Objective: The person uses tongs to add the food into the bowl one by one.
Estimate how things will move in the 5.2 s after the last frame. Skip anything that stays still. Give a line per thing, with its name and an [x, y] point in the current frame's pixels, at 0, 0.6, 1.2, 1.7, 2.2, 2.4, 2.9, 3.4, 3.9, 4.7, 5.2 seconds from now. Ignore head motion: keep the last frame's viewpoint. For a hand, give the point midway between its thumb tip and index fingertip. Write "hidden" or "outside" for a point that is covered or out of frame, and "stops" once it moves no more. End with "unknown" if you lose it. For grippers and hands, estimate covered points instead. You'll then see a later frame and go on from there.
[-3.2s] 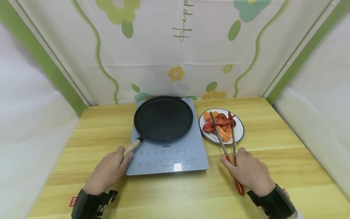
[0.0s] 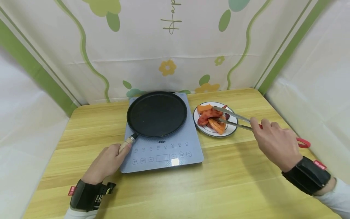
metal tongs with red handles: [255, 127] [250, 123] [246, 122] [247, 122] [246, 123] [247, 123] [250, 124] [252, 125] [256, 124] [256, 121] [253, 117]
red chicken wing: [211, 114] [211, 114] [210, 113] [209, 114] [207, 116] [207, 116] [208, 116] [209, 116] [210, 115] [208, 109] [204, 106]
right hand: [260, 130] [255, 127] [252, 124] [254, 125] [253, 128] [252, 129] [255, 129] [258, 130] [261, 129] [258, 125] [253, 121]

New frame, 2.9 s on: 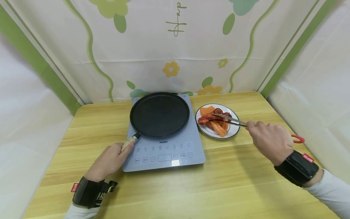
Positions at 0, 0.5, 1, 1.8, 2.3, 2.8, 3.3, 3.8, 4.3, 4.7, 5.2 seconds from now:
metal tongs with red handles: [252, 127] [254, 127] [258, 127] [259, 123] [255, 119] [247, 115] [237, 111] [224, 108] [210, 104] [199, 105] [189, 104]
red chicken wing: [211, 117] [212, 117] [214, 116] [211, 110] [208, 107] [202, 103] [194, 99] [183, 97] [171, 95] [163, 95] [155, 98]
right hand: [258, 131] [261, 132] [264, 132] [261, 128] [256, 124] [250, 120] [243, 116] [230, 113] [216, 108] [205, 108] [193, 106]

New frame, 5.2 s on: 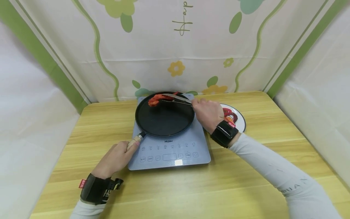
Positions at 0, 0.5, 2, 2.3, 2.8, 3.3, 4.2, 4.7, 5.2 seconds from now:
metal tongs with red handles: [195, 104] [189, 104] [185, 102] [186, 103] [183, 103] [183, 101] [201, 102] [211, 103] [230, 105]
right hand: [199, 105] [192, 106] [187, 104] [189, 105] [186, 105] [186, 102] unknown

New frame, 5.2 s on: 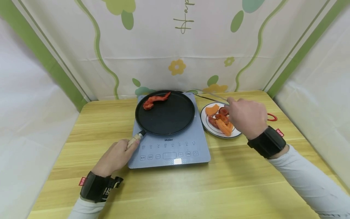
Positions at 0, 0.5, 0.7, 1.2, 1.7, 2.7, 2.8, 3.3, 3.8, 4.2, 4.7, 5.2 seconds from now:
metal tongs with red handles: [231, 104] [251, 109] [259, 112] [269, 121] [270, 122] [270, 116] [268, 115] [261, 114] [255, 110] [254, 105] [255, 102] [256, 106]
right hand: [233, 110] [250, 113] [257, 116] [271, 125] [271, 128] [271, 120] [269, 119] [265, 117] [260, 114] [257, 109] [255, 107] [257, 111]

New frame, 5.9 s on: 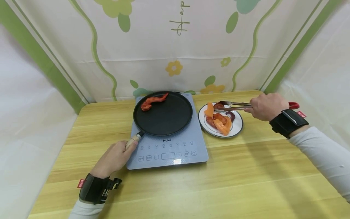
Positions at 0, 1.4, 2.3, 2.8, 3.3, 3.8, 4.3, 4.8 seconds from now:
metal tongs with red handles: [254, 106] [256, 104] [256, 102] [254, 100] [249, 99] [242, 97] [232, 96] [220, 96]
round reddish-brown mushroom: [219, 107] [219, 104] [218, 103] [214, 101] [207, 99] [200, 98] [191, 98] [181, 99]
right hand: [254, 111] [257, 110] [257, 109] [255, 106] [250, 104] [242, 103] [230, 103] [220, 103]

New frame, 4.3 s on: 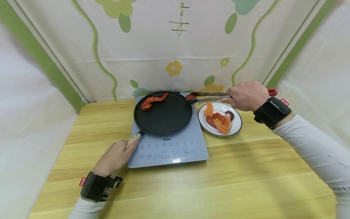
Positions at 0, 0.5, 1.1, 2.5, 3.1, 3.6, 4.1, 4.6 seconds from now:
metal tongs with red handles: [231, 96] [220, 96] [208, 95] [205, 92] [208, 93] [220, 93] [231, 95] [239, 102]
round reddish-brown mushroom: [191, 98] [181, 98] [174, 96] [172, 95] stops
right hand: [230, 102] [219, 102] [208, 100] [204, 97] [208, 98] [217, 98] [228, 101] [237, 108]

